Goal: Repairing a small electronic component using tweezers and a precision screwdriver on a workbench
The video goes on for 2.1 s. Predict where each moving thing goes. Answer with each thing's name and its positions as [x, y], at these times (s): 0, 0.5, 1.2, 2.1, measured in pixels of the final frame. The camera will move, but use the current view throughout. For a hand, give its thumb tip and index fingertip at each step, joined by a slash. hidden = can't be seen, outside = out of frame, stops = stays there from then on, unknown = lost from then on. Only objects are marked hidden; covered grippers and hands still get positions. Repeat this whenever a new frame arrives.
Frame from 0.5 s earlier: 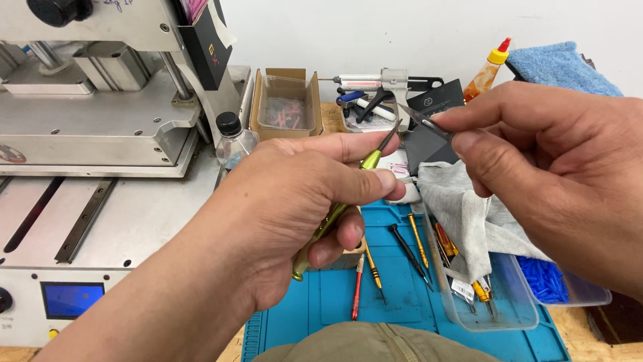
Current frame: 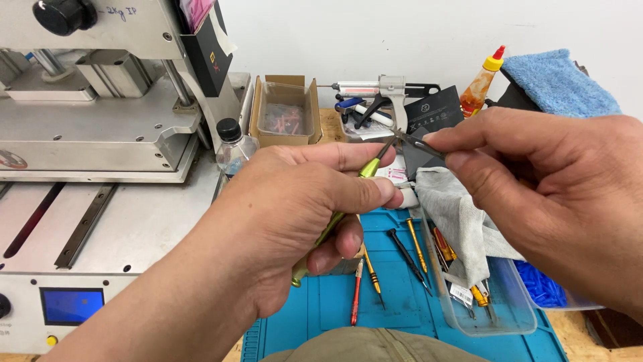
green precision screwdriver: [335, 218] [335, 219] [320, 238] [360, 193]
metal tweezers: [427, 149] [427, 149] [431, 159] [427, 179]
left hand: [398, 197]/[393, 151] [395, 197]/[398, 162] [366, 208]/[381, 188] [346, 176]/[326, 170]
right hand: [453, 145]/[431, 150] [455, 143]/[433, 149] [458, 170]/[439, 168] [408, 177]/[400, 207]

